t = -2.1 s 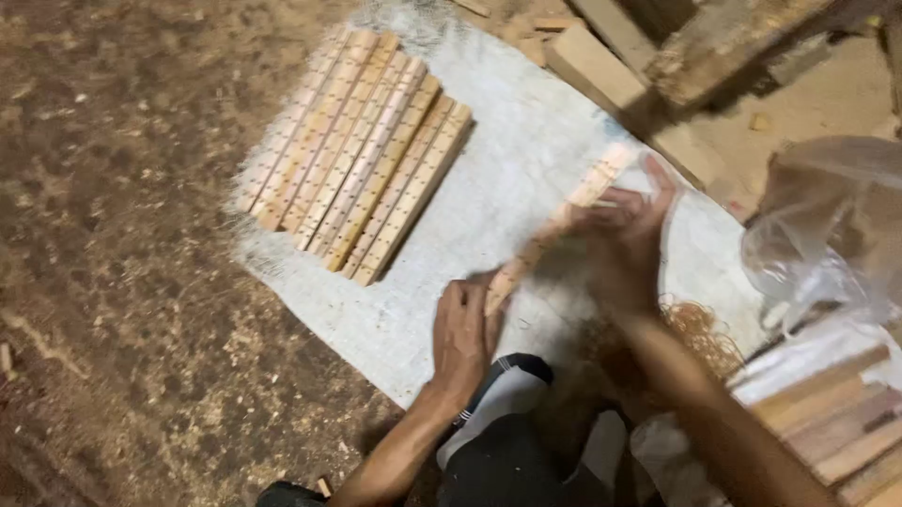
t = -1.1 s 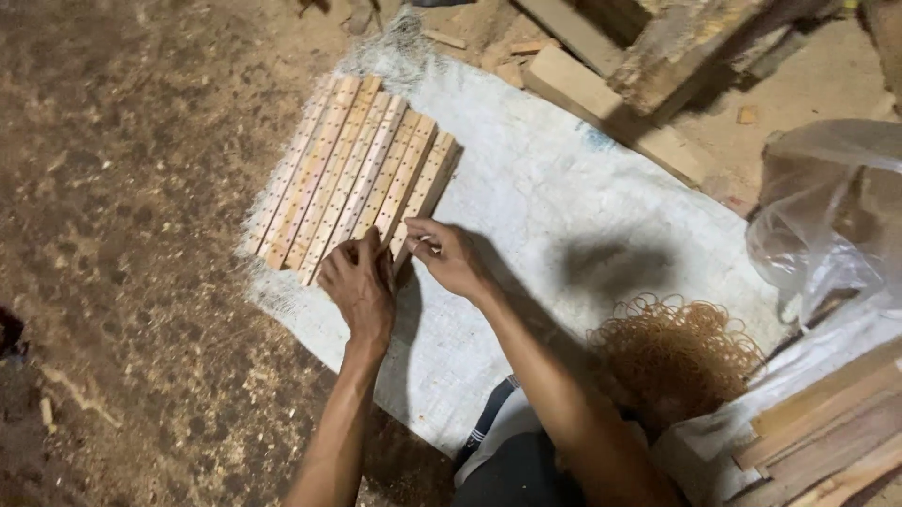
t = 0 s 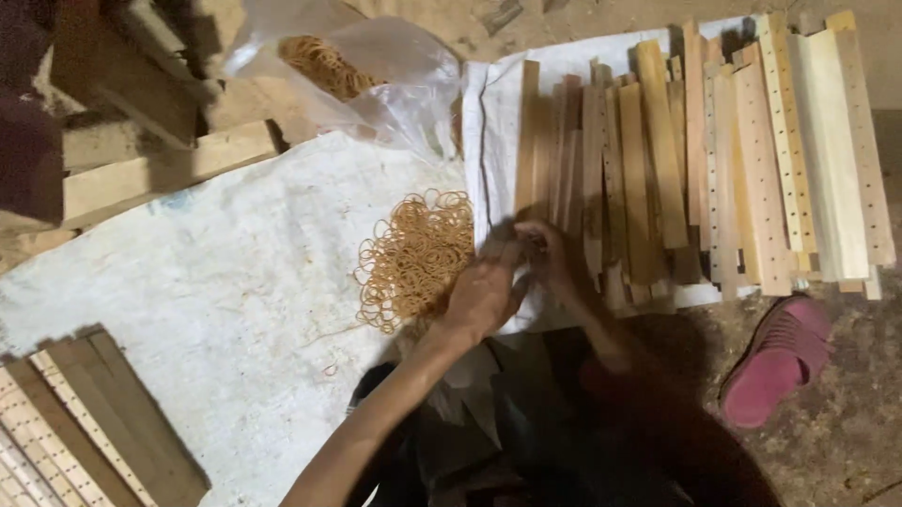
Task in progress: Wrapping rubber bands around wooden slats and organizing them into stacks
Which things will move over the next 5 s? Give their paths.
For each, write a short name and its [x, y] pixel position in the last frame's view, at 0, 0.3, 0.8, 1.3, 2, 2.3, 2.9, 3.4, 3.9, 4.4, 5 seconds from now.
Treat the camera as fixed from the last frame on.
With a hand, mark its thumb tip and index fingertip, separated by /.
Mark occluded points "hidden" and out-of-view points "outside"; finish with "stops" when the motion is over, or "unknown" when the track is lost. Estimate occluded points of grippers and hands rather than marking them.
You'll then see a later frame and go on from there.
pair of tan drilled wooden slats: [536, 162] [537, 163] [533, 166] [505, 175] [485, 163] [478, 166] [478, 156] [459, 180] [405, 230] [375, 238] [378, 262]
left hand: [531, 278]/[529, 243] [526, 297]/[525, 253] [511, 282]/[513, 234] [525, 241]/[508, 221] [491, 233]/[491, 225] [485, 224]/[489, 226] [478, 222]/[488, 223] [492, 230]/[489, 225] [379, 194]/[402, 181] [363, 201]/[375, 193] [397, 243]/[393, 242]
right hand: [513, 234]/[512, 219] [529, 252]/[540, 236] [525, 262]/[536, 233] [502, 267]/[520, 228] [505, 218]/[533, 191] [532, 211]/[542, 189] [516, 227]/[522, 208] [488, 259]/[490, 221] [447, 304]/[441, 267] [427, 304]/[413, 279] [448, 223]/[442, 215]

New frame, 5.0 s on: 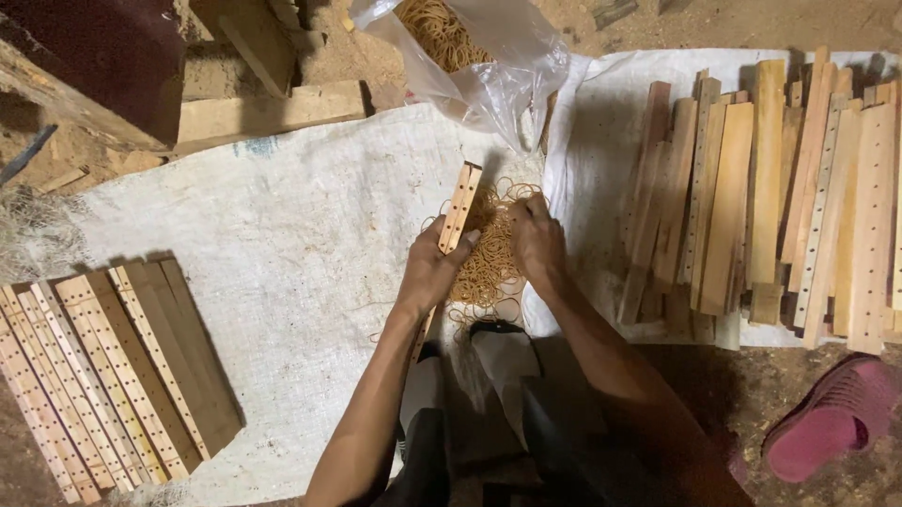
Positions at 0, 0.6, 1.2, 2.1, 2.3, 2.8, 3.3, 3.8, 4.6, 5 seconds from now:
pair of tan drilled wooden slats: [448, 251] [468, 256] [475, 255] [491, 252] [495, 261] [414, 235] [460, 218] [469, 263] [446, 287] [445, 285]
tan rubber band: hidden [526, 200] [528, 211] [542, 221] [553, 223] hidden hidden hidden hidden hidden
left hand: [482, 236]/[475, 234] [498, 258]/[495, 248] [488, 259]/[485, 238] [511, 250]/[505, 231] [509, 266]/[502, 247] [388, 199]/[399, 214] [396, 202]/[435, 210] [486, 271]/[485, 234] [490, 262]/[478, 257] [483, 267]/[478, 257]
right hand: [517, 222]/[512, 212] [528, 212]/[529, 208] [511, 246]/[514, 247] [534, 242]/[547, 175] [531, 243]/[542, 195] [481, 325]/[480, 266] [561, 225]/[582, 190] [505, 233]/[507, 195] [511, 249]/[512, 246] [510, 246]/[513, 239]

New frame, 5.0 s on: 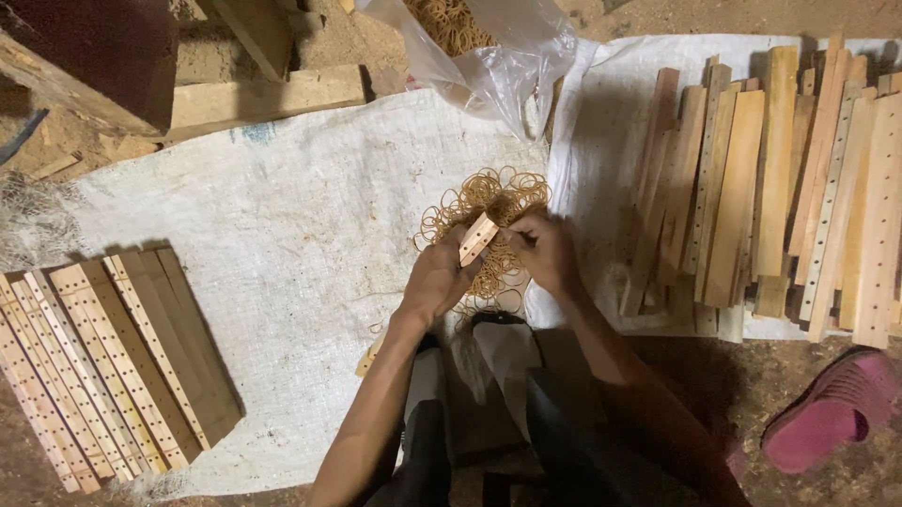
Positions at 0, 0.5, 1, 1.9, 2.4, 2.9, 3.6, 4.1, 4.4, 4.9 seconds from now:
pair of tan drilled wooden slats: [440, 279] [450, 285] [444, 281] [479, 272] [470, 264] [444, 252] [240, 353] [130, 410] [127, 412] [134, 406]
tan rubber band: [507, 232] [514, 238] [476, 248] [517, 246] hidden hidden hidden hidden hidden hidden
left hand: [479, 261]/[474, 251] [495, 271]/[489, 251] [473, 230]/[463, 214] [513, 272]/[502, 235] [499, 263]/[484, 194] [398, 349]/[401, 331] [265, 424]/[245, 419] [186, 472]/[163, 473] [179, 471]/[128, 488] [190, 470]/[134, 483]
right hand: [506, 238]/[508, 232] [523, 235]/[521, 238] [497, 292]/[513, 301] [507, 260]/[511, 202] [491, 263]/[494, 233] [490, 207]/[481, 198] [212, 309]/[225, 281] [148, 425]/[134, 379] [151, 432]/[146, 379] [147, 438]/[147, 384]

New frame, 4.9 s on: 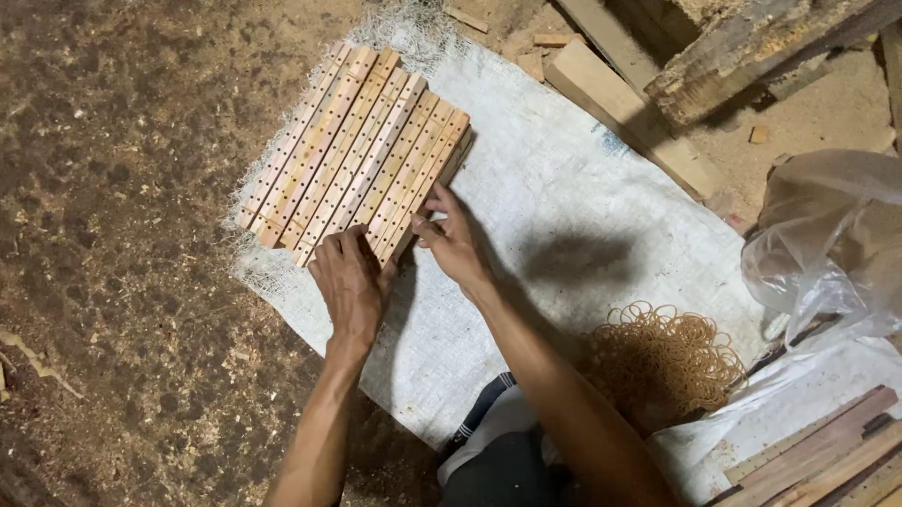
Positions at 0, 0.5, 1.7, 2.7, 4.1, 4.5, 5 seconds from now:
pair of tan drilled wooden slats: [426, 187] [419, 185] [518, 200] stops
pair of pinkish drilled wooden slats: [820, 445] [820, 445] [820, 445] [831, 458] [782, 396] [796, 360] [773, 353]
left hand: [391, 262]/[366, 228] [389, 252]/[362, 223] [804, 429]/[832, 406] outside [866, 456]/[850, 460] [893, 456]/[864, 444] outside/[880, 428]
right hand: [414, 218]/[440, 182] [413, 231]/[429, 189] [891, 464]/[889, 436] [786, 503]/outside [856, 503]/outside [787, 467]/[834, 461] [760, 459]/[796, 449]

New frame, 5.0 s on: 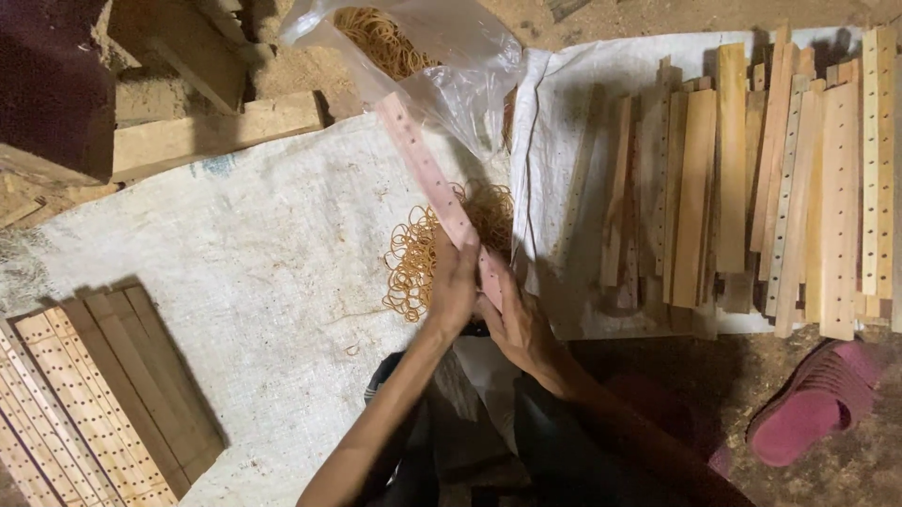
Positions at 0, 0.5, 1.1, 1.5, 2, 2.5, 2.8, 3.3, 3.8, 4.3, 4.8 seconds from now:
pair of pinkish drilled wooden slats: [441, 201] [383, 228] [380, 261] [390, 262] [433, 268] [425, 261] [400, 255] [438, 270] [429, 265] [426, 257] [445, 261]
tan rubber band: hidden hidden hidden [467, 230] [495, 203] [498, 202] [500, 201] [504, 200] [483, 213] [470, 210] [484, 225]
left hand: [480, 238]/[467, 211] [386, 220]/[406, 224] [425, 257]/[413, 263] [429, 263]/[422, 264] [454, 287]/[452, 277] [438, 280]/[434, 261] [426, 262]/[419, 249] [456, 287]/[450, 266] [454, 267]/[445, 251] [469, 259]/[455, 269] [463, 264]/[450, 260]
right hand: [479, 298]/[489, 261] [426, 324]/[432, 273] [463, 237]/[457, 230] [467, 236]/[469, 225] [505, 189]/[508, 186] [478, 233]/[479, 237] [495, 222]/[498, 227] [514, 185]/[504, 188] [486, 233]/[497, 247] [535, 213]/[516, 166] [474, 233]/[485, 172]

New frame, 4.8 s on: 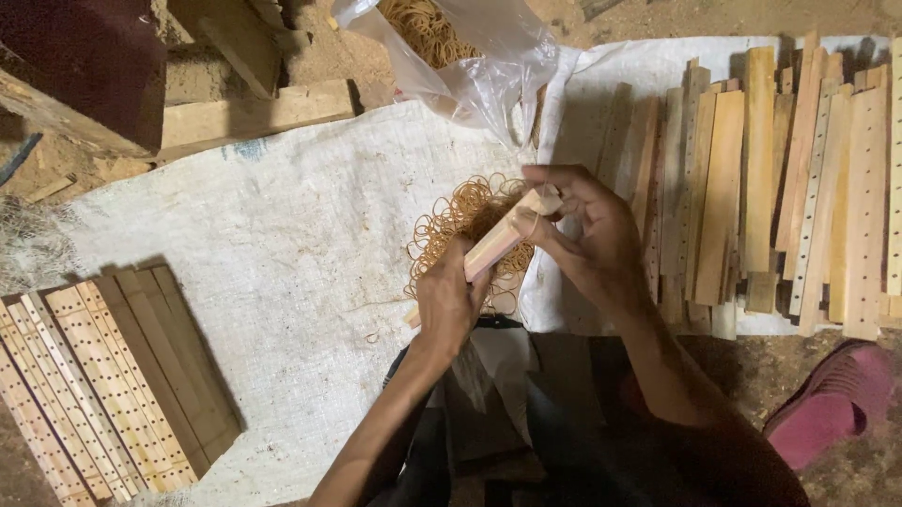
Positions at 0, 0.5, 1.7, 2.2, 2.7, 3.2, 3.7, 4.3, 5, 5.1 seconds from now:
pair of pinkish drilled wooden slats: [482, 255] [480, 257] [431, 289] [427, 310] [428, 310] [433, 289] [461, 281] [458, 291] [491, 265] [460, 270]
tan rubber band: hidden hidden [506, 223] [504, 254] [492, 259] [473, 259] [508, 260] [498, 261] hidden hidden
left hand: [490, 261]/[476, 257] [484, 270]/[472, 258] [471, 267]/[463, 255] [478, 287]/[467, 278] [477, 291]/[472, 280] [459, 240]/[456, 235] [488, 265]/[473, 247] [490, 280]/[486, 262] [448, 338]/[459, 327] [426, 351]/[432, 336]
right hand: [514, 228]/[528, 168] [518, 216]/[529, 169] [513, 224]/[512, 210] [498, 261]/[500, 252] [496, 271]/[503, 274] [499, 280]/[504, 297] [505, 255]/[510, 200] [500, 280]/[508, 249] [522, 229]/[509, 216] [489, 230]/[477, 215]

